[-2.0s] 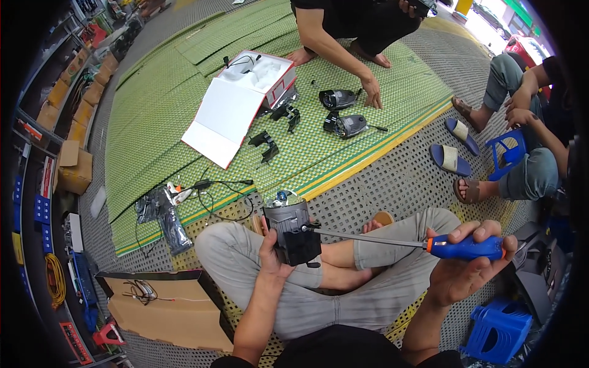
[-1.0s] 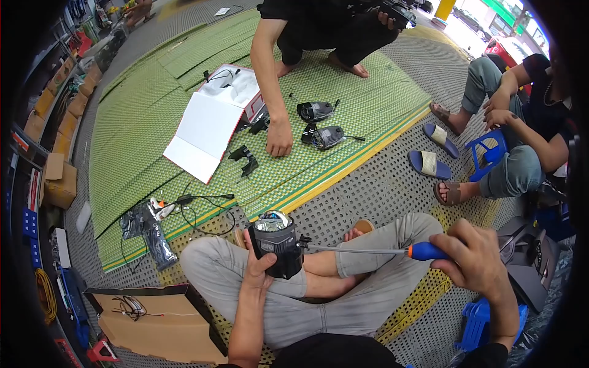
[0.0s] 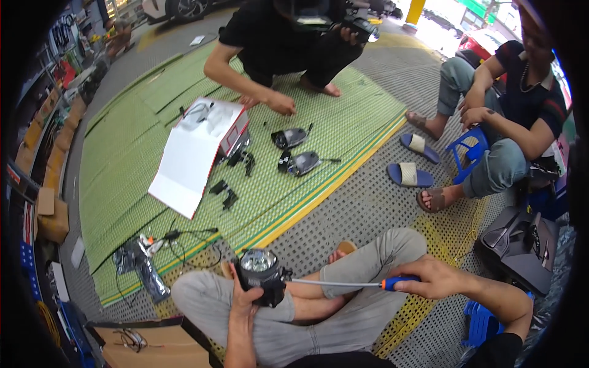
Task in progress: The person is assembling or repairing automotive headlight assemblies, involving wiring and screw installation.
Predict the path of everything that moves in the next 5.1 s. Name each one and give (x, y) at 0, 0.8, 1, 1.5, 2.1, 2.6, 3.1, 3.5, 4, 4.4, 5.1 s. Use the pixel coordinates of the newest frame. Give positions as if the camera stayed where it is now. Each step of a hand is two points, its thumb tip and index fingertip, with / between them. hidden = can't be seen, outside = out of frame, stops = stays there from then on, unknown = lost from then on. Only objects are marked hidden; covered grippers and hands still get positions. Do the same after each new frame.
black projector headlight: (262, 275) (259, 274) (263, 277) (264, 277) (264, 274) (264, 274) (260, 267) (255, 266) (259, 264) (269, 266) (271, 263)
blue-handled screwdriver: (385, 284) (380, 278) (384, 283) (386, 285) (380, 283) (374, 279) (392, 254) (358, 144) (337, 146) stops
grey lamp unit with cable: (303, 164) (303, 164) (303, 164) (303, 164) (303, 164) (303, 164) (303, 164) (303, 164) (303, 164) (294, 167) (220, 119)
left hand: (263, 291)/(248, 253) (262, 289)/(248, 254) (263, 291)/(254, 258) (264, 292)/(251, 258) (265, 295)/(250, 255) (268, 294)/(250, 256) (265, 282)/(251, 254) (257, 278)/(246, 258) (261, 275)/(235, 262) (272, 278)/(251, 266) (269, 271)/(236, 258)
right hand: (396, 291)/(389, 277) (386, 289)/(384, 268) (388, 293)/(379, 278) (388, 293)/(382, 285) (380, 293)/(383, 282) (372, 287)/(381, 280) (391, 256)/(400, 253) (354, 146)/(360, 148) (286, 182)/(291, 143) (294, 180)/(291, 157) (225, 131)/(214, 114)

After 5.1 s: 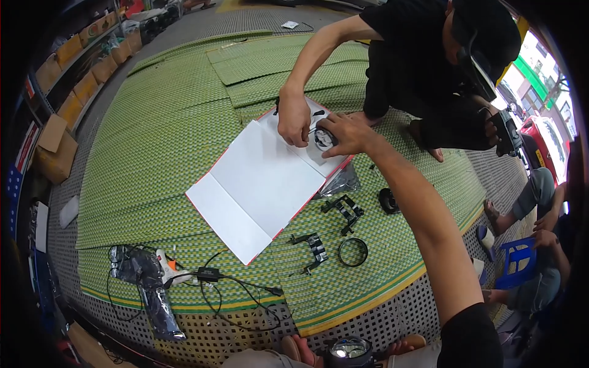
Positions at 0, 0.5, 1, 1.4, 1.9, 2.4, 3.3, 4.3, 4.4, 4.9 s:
black projector headlight: (351, 354) (348, 362) (338, 358) (335, 355) (331, 350) (358, 289) (363, 294) stops
black plastic ring: (352, 252) (352, 252) (378, 205) (320, 148) stops
adjustment screw with black knob: (372, 167) (372, 167) (372, 167) (370, 166) (368, 166) (420, 288) (374, 324) (388, 296) (384, 300) (378, 301)
left hand: (344, 361)/(296, 327) outside/(293, 341) outside/(291, 341) outside/(289, 339) (334, 357)/(306, 339) (349, 270)/(351, 279) (361, 336)/(356, 326) (343, 300)/(344, 299) (345, 301)/(345, 299) (352, 303)/(352, 302)
right hand: (329, 157)/(321, 127) (349, 183)/(355, 164) (358, 218)/(380, 191) (358, 150)/(371, 132) (372, 175)/(373, 164) (414, 292)/(410, 284) (365, 327)/(367, 321) (381, 301)/(387, 289) (377, 303)/(384, 292) (373, 304)/(378, 296)

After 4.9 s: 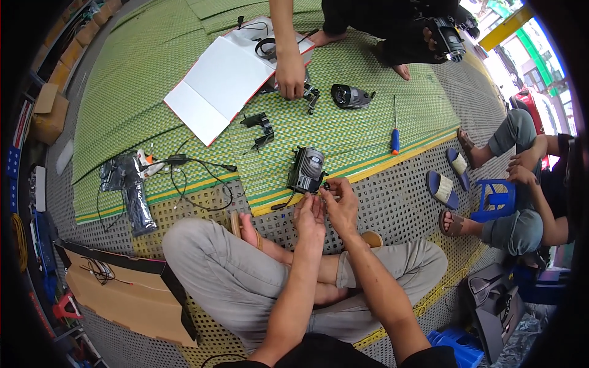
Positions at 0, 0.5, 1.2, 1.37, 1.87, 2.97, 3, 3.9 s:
black projector headlight: (307, 170) (307, 170) (307, 170) (307, 170) (306, 169) (318, 292) (319, 291) (319, 287)
adjustment screw with black knob: (327, 186) (330, 186) (326, 184) (325, 183) (322, 180) (333, 307) (333, 307) (343, 302)
left hand: (307, 193)/(307, 193) (316, 197)/(315, 195) (321, 197)/(319, 195) (320, 196)/(318, 194) (318, 194)/(316, 191) (313, 313)/(313, 302) (313, 312)/(313, 302) (305, 305)/(313, 297)
right hand: (323, 190)/(328, 182) (329, 190)/(335, 183) (328, 188)/(331, 179) (327, 187)/(329, 176) (324, 186)/(323, 172) (326, 308)/(329, 304) (327, 307)/(331, 303) (329, 305)/(334, 297)

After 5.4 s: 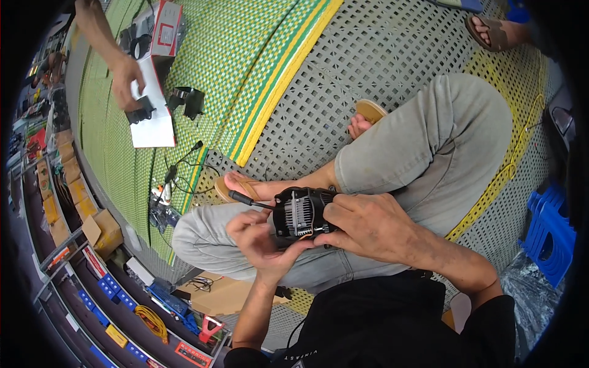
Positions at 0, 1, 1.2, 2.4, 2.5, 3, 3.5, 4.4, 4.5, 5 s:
black projector headlight: (303, 214) (312, 220) (306, 223) (313, 207) (314, 205) (313, 206) (316, 201) (313, 202) (314, 199) (314, 191)
adjustment screw with black knob: hidden (347, 230) (348, 227) (333, 210) hidden hidden hidden hidden hidden hidden
left hand: (318, 243)/(268, 216) (348, 248)/(242, 199) (349, 243)/(233, 209) (337, 224)/(323, 209) (337, 222)/(321, 207) (339, 214)/(323, 201) (342, 214)/(326, 199) (343, 215)/(321, 202) (343, 212)/(324, 198) (334, 202)/(318, 192)
right hand: (323, 244)/(340, 221) (353, 240)/(354, 219) (354, 232)/(354, 218) (349, 218)/(339, 211) (351, 213)/(342, 208) (328, 216)/(330, 198) (339, 212)/(339, 202) (337, 215)/(336, 196) (333, 210)/(337, 189) (332, 206)/(337, 189)

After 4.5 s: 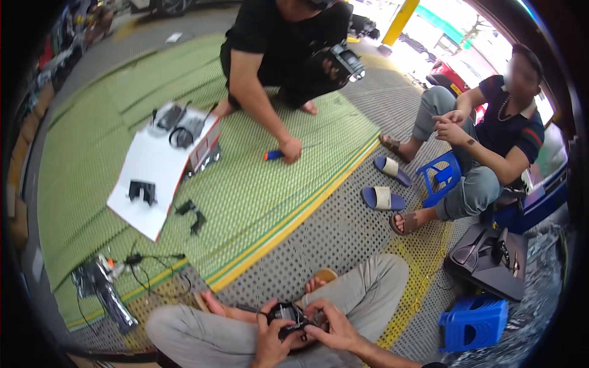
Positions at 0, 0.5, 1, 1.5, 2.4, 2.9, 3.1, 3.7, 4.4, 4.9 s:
black projector headlight: (287, 321) (286, 317) (283, 319) (277, 320) (279, 313) (285, 316) (289, 314) (286, 301) (285, 312) (286, 313)
left hand: (303, 334)/(291, 323) (294, 328)/(285, 320) (290, 331)/(281, 323) (280, 334)/(270, 325) (275, 336)/(263, 328) (298, 326)/(287, 318) (303, 324)/(293, 316) (309, 327)/(303, 319) (295, 324)/(286, 316) (295, 323)/(285, 312)
right hand: (309, 325)/(311, 313) (304, 325)/(307, 315) (300, 326)/(303, 313) (292, 334)/(295, 320) (305, 326)/(304, 315) (303, 322)/(304, 309) (305, 321)/(306, 307) (305, 315)/(306, 303) (296, 315)/(301, 300) (297, 321)/(302, 303)

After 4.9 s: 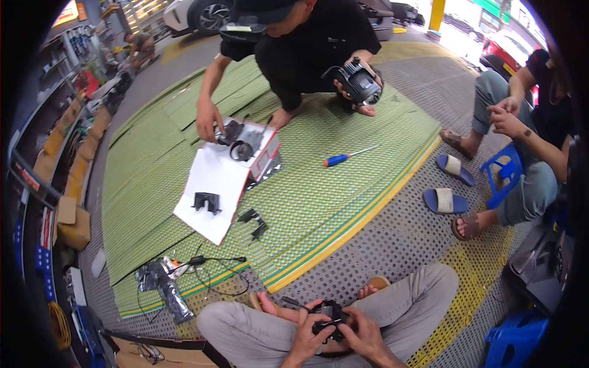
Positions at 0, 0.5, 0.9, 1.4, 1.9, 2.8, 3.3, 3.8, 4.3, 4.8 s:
grey lamp unit with cable: (248, 145) (248, 145) (248, 145) (248, 145) (248, 145) (248, 145) (248, 145) (248, 145) (248, 180) (253, 176)
black plastic ring: (241, 151) (241, 151) (241, 151) (241, 151) (241, 151) (241, 151) (241, 151) (241, 151) (241, 151) (230, 172)
adjustment screw with black knob: hidden (364, 308) (354, 286) (291, 173) stops
left hand: (335, 329)/(328, 318) (335, 327)/(327, 318) (335, 328)/(327, 319) (340, 326)/(332, 316) (338, 324)/(330, 316) (338, 325)/(330, 316) (345, 327)/(339, 319) (355, 334)/(345, 324) (356, 328)/(344, 317) (353, 330)/(340, 319)
right hand: (338, 327)/(346, 310) (363, 309)/(368, 300) (349, 293)/(355, 279) (297, 225)/(308, 213) (369, 277)/(375, 262) (359, 287)/(362, 272) (283, 198)/(280, 183) (252, 188)/(256, 180) (254, 187)/(249, 172) (252, 175)/(257, 164)

